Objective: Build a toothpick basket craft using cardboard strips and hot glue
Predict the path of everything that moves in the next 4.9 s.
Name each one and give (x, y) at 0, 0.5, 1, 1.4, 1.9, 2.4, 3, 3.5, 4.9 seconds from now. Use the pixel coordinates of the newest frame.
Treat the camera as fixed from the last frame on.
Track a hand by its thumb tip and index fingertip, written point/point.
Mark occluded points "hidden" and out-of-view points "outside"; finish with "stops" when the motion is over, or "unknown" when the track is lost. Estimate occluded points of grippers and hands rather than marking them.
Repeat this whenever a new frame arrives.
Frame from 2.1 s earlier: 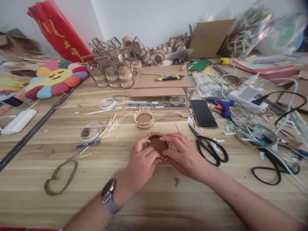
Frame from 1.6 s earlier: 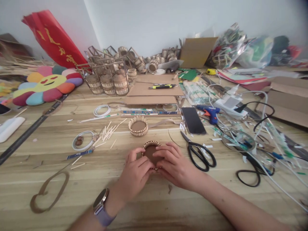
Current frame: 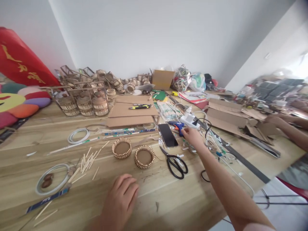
round toothpick and cardboard basket: (144, 157) (144, 157) (144, 157) (144, 157) (145, 148) (141, 144) stops
blue hot glue gun: (180, 126) (187, 118) (188, 118) (195, 147) (173, 149) (170, 163) (181, 158) (182, 150) (165, 150)
long cardboard strip with blue printed side: (130, 133) (130, 133) (130, 133) (130, 133) (130, 133) (134, 132) (108, 141) (106, 150) (106, 150)
left hand: (135, 188)/(139, 187) (134, 191)/(139, 192) (138, 190)/(142, 190) (147, 172)/(148, 163) (146, 154)/(144, 147) (116, 134)/(119, 135) (95, 153)/(97, 152) (166, 185)/(166, 171) unknown
right hand: (181, 131)/(183, 131) (185, 123)/(187, 122) (190, 129)/(189, 125) (186, 158)/(184, 156) (167, 158)/(165, 161) (168, 173)/(167, 176) (180, 167)/(179, 170) (183, 158)/(181, 162) (161, 157)/(159, 156)

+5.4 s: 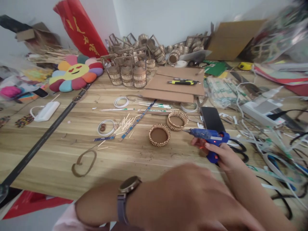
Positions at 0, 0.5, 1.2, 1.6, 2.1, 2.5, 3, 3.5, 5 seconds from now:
blue hot glue gun: (211, 137) (210, 137) (206, 140) (204, 140) (201, 145) (199, 146) (198, 148) (198, 149) (198, 151)
left hand: (213, 212)/(202, 193) (148, 133)/(152, 137) (150, 136)/(155, 134) (162, 142)/(161, 140) (164, 145)/(162, 139) (164, 146)/(159, 145) (165, 146)/(159, 145) (165, 146)/(159, 145) (166, 147)/(163, 143)
right hand: (203, 143)/(197, 141) (203, 143)/(202, 145) (198, 146)/(193, 145) (196, 147)/(190, 143) (194, 152)/(193, 154) (192, 152)/(192, 156) (191, 154)/(191, 159) (189, 157)/(192, 160) (187, 156)/(190, 157)

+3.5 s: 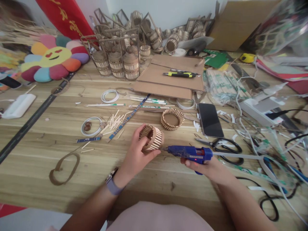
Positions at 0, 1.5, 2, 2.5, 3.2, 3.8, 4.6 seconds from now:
blue hot glue gun: (193, 153) (192, 156) (193, 156) (193, 157) (193, 159) (193, 166) (192, 164)

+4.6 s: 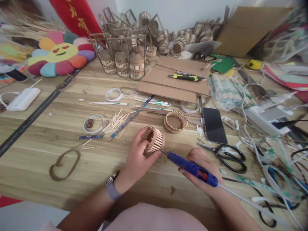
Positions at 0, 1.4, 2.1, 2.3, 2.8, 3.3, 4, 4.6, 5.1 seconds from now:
blue hot glue gun: (194, 169) (197, 168) (198, 168) (198, 168) (198, 169) (199, 169) (201, 165) stops
left hand: (157, 150)/(154, 145) (157, 151)/(155, 149) (157, 152)/(156, 148) (158, 152)/(156, 147) (158, 152)/(156, 149) (157, 153)/(155, 151) (159, 155)/(154, 155) (159, 156)/(155, 155) (159, 157)/(158, 151)
right hand: (179, 167)/(184, 167) (181, 168)/(191, 172) (182, 169)/(187, 171) (182, 169)/(187, 170) (181, 169)/(188, 170) (182, 169)/(190, 172) (185, 168)/(190, 173) (187, 170)/(187, 169) (189, 171)/(187, 169)

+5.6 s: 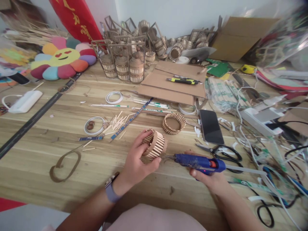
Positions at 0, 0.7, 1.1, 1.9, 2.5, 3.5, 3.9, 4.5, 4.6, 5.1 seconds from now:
round toothpick and cardboard basket: (154, 145) (153, 144) (154, 146) (155, 146) (167, 150) (168, 145) (173, 143) (175, 137) stops
blue hot glue gun: (201, 164) (205, 160) (208, 160) (206, 158) (209, 145) stops
left hand: (156, 156)/(155, 153) (154, 155)/(154, 156) (153, 157)/(154, 155) (152, 156)/(161, 145) (160, 159)/(174, 148) (165, 156)/(169, 150) (170, 155)/(167, 153) (169, 150)/(173, 145) (165, 145)/(168, 146) (147, 132)/(145, 142)
right hand: (187, 170)/(186, 166) (192, 164)/(195, 169) (192, 166)/(196, 169) (192, 164)/(195, 166) (201, 146)/(201, 156) stops

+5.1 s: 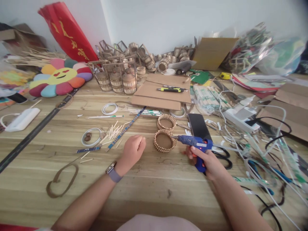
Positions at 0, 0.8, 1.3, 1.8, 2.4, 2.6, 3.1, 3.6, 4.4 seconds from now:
blue hot glue gun: (197, 144) (196, 144) (196, 146) (204, 157) (201, 155) (199, 156) (195, 162) (192, 159) (186, 163)
long cardboard strip with blue printed side: (127, 128) (123, 127) (110, 114) (165, 97) (167, 90) (144, 79) (145, 97) (149, 92) (150, 94)
left hand: (142, 138)/(141, 148) (110, 138)/(110, 140) (125, 151)/(127, 152) (164, 150)/(167, 149) (156, 143)/(156, 145) (147, 138)/(146, 138) (158, 145)/(158, 144) stops
right hand: (190, 146)/(192, 155) (188, 147)/(191, 155) (188, 150)/(190, 158) (201, 165)/(201, 168) (197, 163)/(197, 165) (195, 164)/(195, 166) (191, 171)/(188, 169) (187, 168)/(184, 166) (178, 167)/(179, 165)

